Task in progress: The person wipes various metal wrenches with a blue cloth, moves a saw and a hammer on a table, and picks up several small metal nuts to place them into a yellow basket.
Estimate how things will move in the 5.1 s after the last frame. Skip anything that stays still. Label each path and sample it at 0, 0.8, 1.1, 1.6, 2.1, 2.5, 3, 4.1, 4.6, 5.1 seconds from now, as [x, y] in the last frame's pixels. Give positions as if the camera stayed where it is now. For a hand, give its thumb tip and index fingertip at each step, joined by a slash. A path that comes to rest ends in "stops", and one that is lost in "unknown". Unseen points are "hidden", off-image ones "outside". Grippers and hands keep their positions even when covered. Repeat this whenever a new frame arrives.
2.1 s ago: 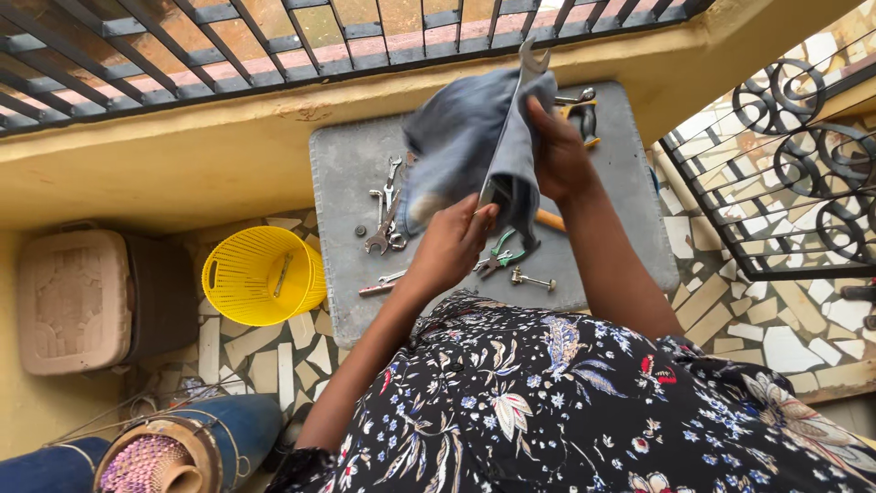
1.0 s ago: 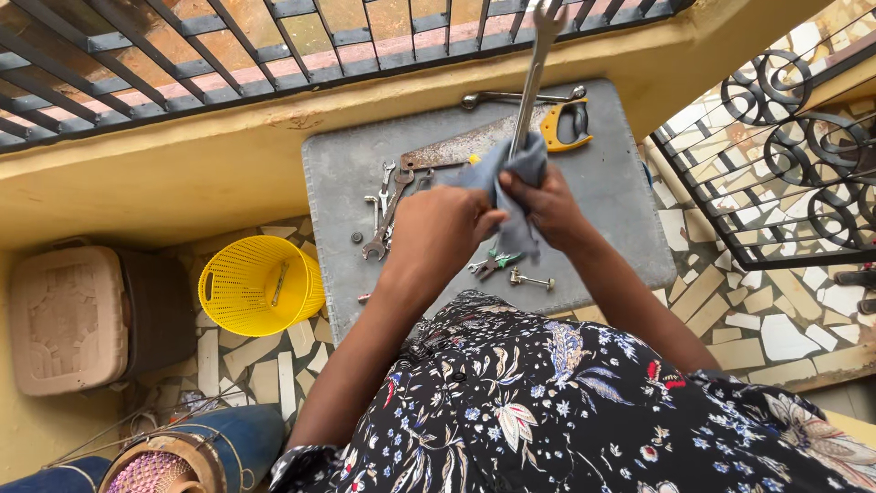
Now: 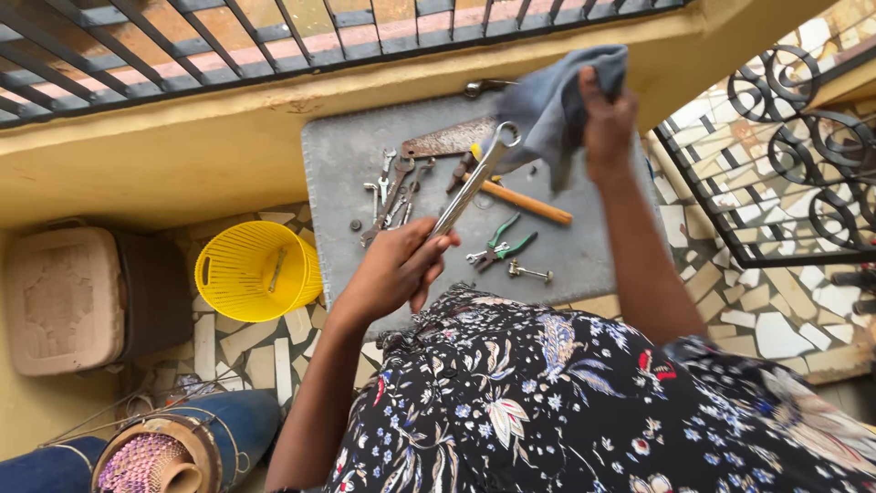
large silver combination wrench: [467, 192] [444, 224] [474, 188] [398, 193] [430, 180] [422, 227] [448, 227] [466, 199] [466, 201] [457, 238]
blue cloth: [550, 110] [513, 217] [502, 183] [419, 150] [475, 158] [497, 222] [499, 232] [518, 148] [521, 167] [505, 196]
left hand: [445, 239]/[455, 248] [409, 251]/[415, 258] [452, 235]/[455, 233] [635, 312]/[693, 267] [402, 195]/[369, 149] [399, 245]/[384, 239] [423, 246]/[413, 241] [436, 242]/[422, 277] [431, 234]/[411, 275] [426, 252]/[401, 287]
right hand: [587, 73]/[582, 78] [515, 202]/[508, 195] [509, 145]/[499, 143] [381, 155]/[387, 137] [465, 146]/[466, 137] [498, 228]/[505, 221] [507, 206]/[515, 212] [553, 147]/[541, 141] [533, 172]/[526, 155] [524, 219]/[509, 184]

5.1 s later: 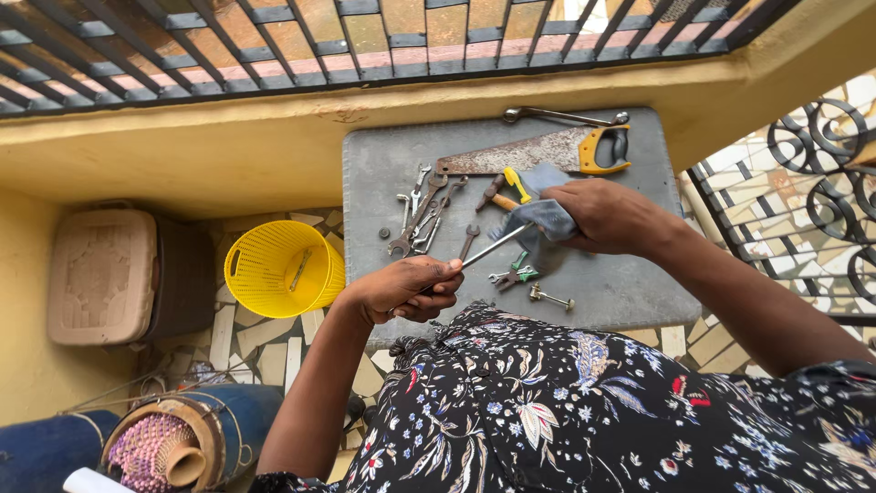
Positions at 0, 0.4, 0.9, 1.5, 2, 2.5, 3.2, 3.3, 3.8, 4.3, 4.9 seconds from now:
large silver combination wrench: [487, 251] [496, 237] [489, 236] [486, 234] [495, 238] [497, 210] [503, 227] [520, 224] [474, 195] [546, 161] [439, 149]
blue cloth: [538, 219] [539, 234] [545, 205] [545, 237] [540, 234] [552, 207] [537, 246] [543, 222] [549, 160] [513, 159] [587, 167]
left hand: [455, 259]/[425, 289] [450, 248]/[424, 279] [448, 243]/[423, 272] [441, 245]/[427, 275] [456, 261]/[443, 291] [464, 232]/[473, 234] [466, 241]/[468, 242] [489, 245]/[489, 247] [463, 224]/[473, 239] [526, 199]/[537, 205] [436, 197]/[454, 206]
right hand: [553, 243]/[544, 208] [564, 219]/[554, 182] [559, 235]/[540, 198] [555, 223]/[547, 211] [549, 213]/[543, 203] [559, 191]/[557, 178] [554, 217]/[553, 217] [570, 205]/[565, 210] [581, 168]/[580, 186] [586, 136]/[565, 141] [610, 154]/[611, 172]

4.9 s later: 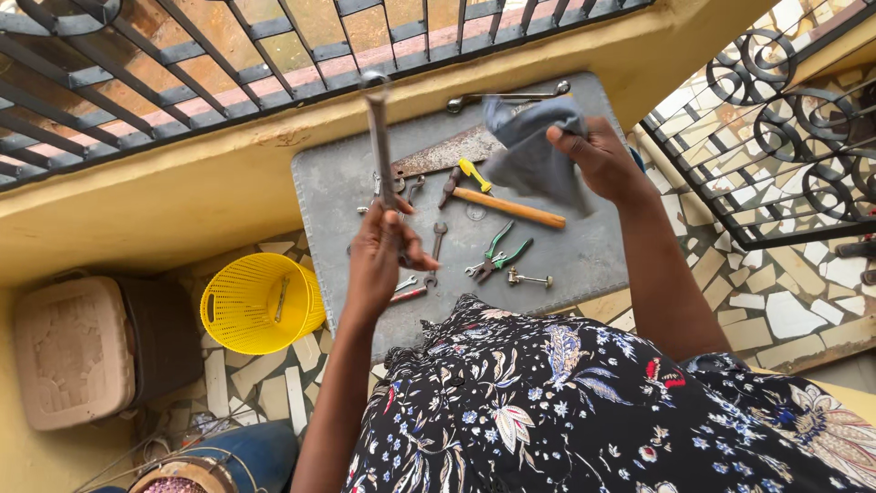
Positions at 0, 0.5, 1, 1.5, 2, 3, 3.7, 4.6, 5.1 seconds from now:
large silver combination wrench: [383, 164] [481, 152] [406, 150] [533, 106] [562, 71] [449, 221] [425, 211] [432, 220] [455, 245]
blue cloth: [534, 148] [490, 182] [572, 175] [503, 183] [501, 145] [535, 220] [490, 191] [563, 139] [512, 226]
left hand: [391, 213]/[412, 216] [461, 204]/[470, 221] [405, 198]/[417, 206] [493, 219]/[492, 216] [464, 225]/[470, 217] [412, 248]/[396, 254] [397, 242]/[382, 261] [410, 262]/[404, 271] [420, 276]/[411, 297]
right hand: [553, 132]/[559, 148] [535, 143]/[510, 145] [606, 141]/[568, 130] [535, 136]/[525, 138] [541, 116]/[536, 108] [534, 213]/[537, 199] [494, 189]/[468, 163] [578, 118]/[581, 116] [506, 229]/[505, 207]

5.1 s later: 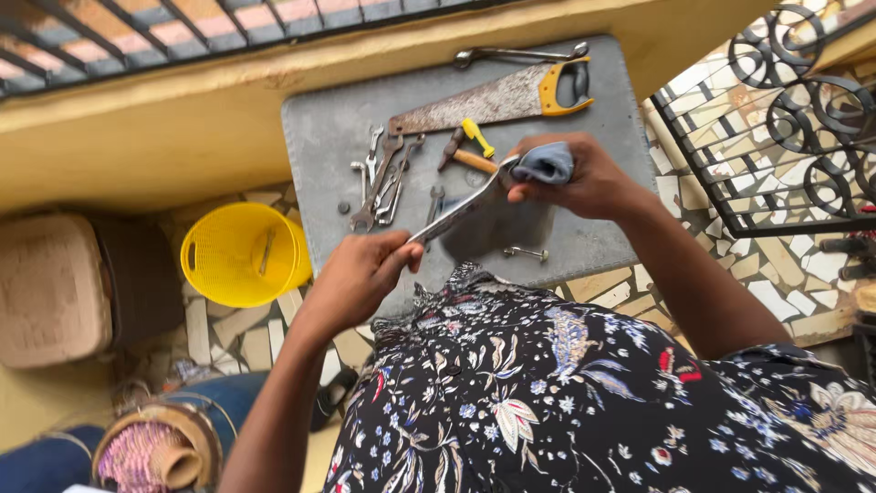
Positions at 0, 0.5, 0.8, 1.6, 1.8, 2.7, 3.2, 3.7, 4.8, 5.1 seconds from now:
large silver combination wrench: [454, 214] [452, 210] [396, 175] [411, 112] [448, 113] [433, 133] [478, 189] [450, 231] [411, 168] [381, 163]
blue cloth: [517, 199] [508, 175] [556, 167] [503, 179] [494, 172] [523, 163] [523, 147] [470, 171] [438, 198] [431, 189]
left hand: [415, 245]/[404, 266] [426, 237]/[420, 267] [389, 218]/[387, 245] [452, 196]/[432, 183] [468, 205]/[451, 192] [425, 184]/[434, 208] [456, 218]/[458, 228] [456, 221]/[418, 172] [428, 207]/[426, 209] [403, 202]/[399, 206]
right hand: [511, 201]/[512, 177] [499, 187]/[510, 156] [584, 136]/[582, 127] [548, 143]/[545, 121] [538, 126]/[516, 138] [551, 147]/[524, 136] [542, 135]/[542, 111] [489, 171]/[496, 142] [500, 278]/[495, 272] [497, 293]/[493, 290]

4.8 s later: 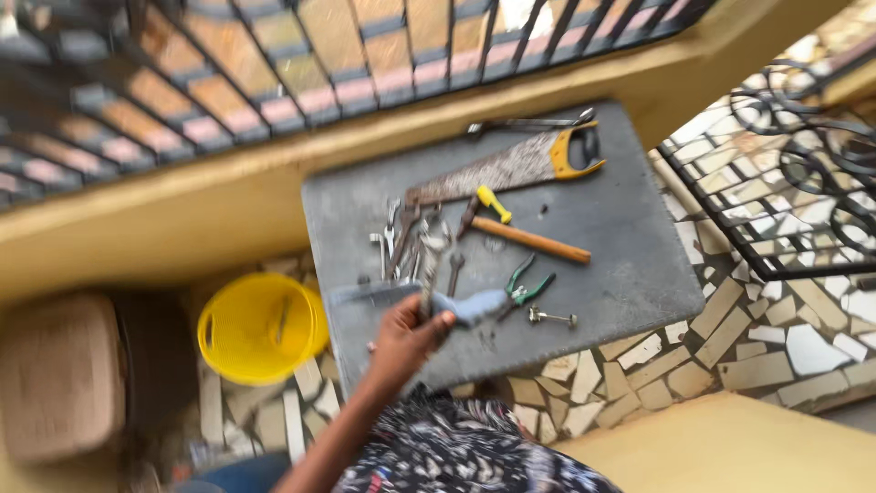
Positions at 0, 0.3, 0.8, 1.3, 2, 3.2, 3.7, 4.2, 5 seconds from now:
large silver combination wrench: [428, 278] [397, 277] [387, 264] [389, 284] [452, 324] [439, 323] [458, 322] [430, 336] [415, 337]
blue cloth: [458, 307] [450, 299] [425, 309] [488, 324] [484, 254] [476, 298] [480, 302] [446, 313] [484, 260]
left hand: [449, 317]/[448, 319] [423, 315]/[419, 319] [412, 303]/[408, 313] [410, 322]/[405, 326] [435, 357]/[437, 337] [448, 333]/[443, 314] [450, 337]/[450, 325] [424, 347]/[425, 331] [414, 373]/[414, 342]
right hand: [528, 356]/[522, 347] [526, 368]/[521, 364] [544, 381]/[536, 381] [558, 296]/[527, 282] [505, 240]/[485, 235] [515, 333]/[501, 306] [493, 401]/[503, 404] [500, 414]/[499, 433] [503, 275]/[501, 241]

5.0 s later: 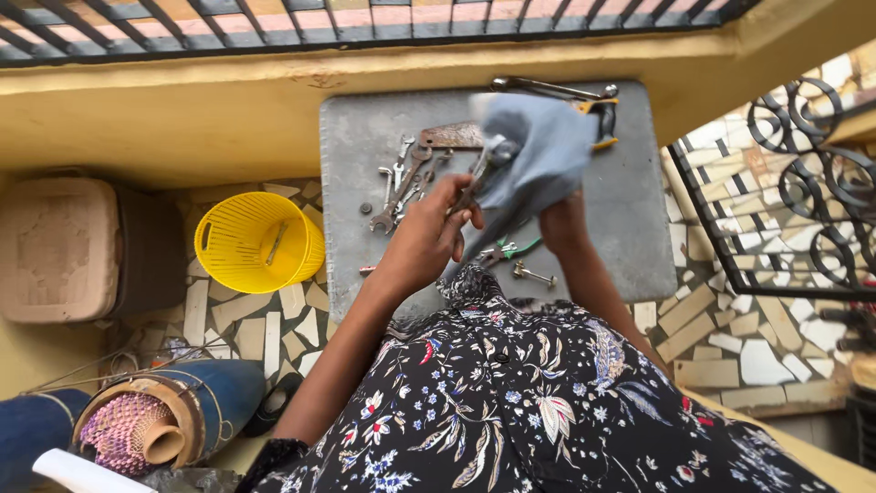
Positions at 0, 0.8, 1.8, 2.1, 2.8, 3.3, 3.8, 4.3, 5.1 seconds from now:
large silver combination wrench: [475, 181] [455, 236] [495, 210] [476, 216] [509, 193] [469, 210] [523, 155] [537, 165] [427, 115]
blue cloth: [531, 157] [490, 229] [538, 191] [534, 205] [538, 168] [580, 170] [515, 149] [554, 113] [494, 241]
left hand: [466, 212]/[471, 186] [438, 248]/[449, 236] [469, 247]/[471, 264] [453, 243]/[453, 267] [483, 234]/[472, 247] [430, 247]/[422, 254] [499, 187]/[507, 214] [505, 212]/[513, 228] [527, 193]/[522, 168]
right hand: [547, 172]/[549, 144] [504, 226]/[485, 208] [542, 149]/[546, 164] [538, 172]/[540, 170] [563, 139]/[566, 131] [603, 145]/[596, 127] [568, 135]/[544, 136] [611, 77]/[589, 78] [496, 220]/[494, 212]

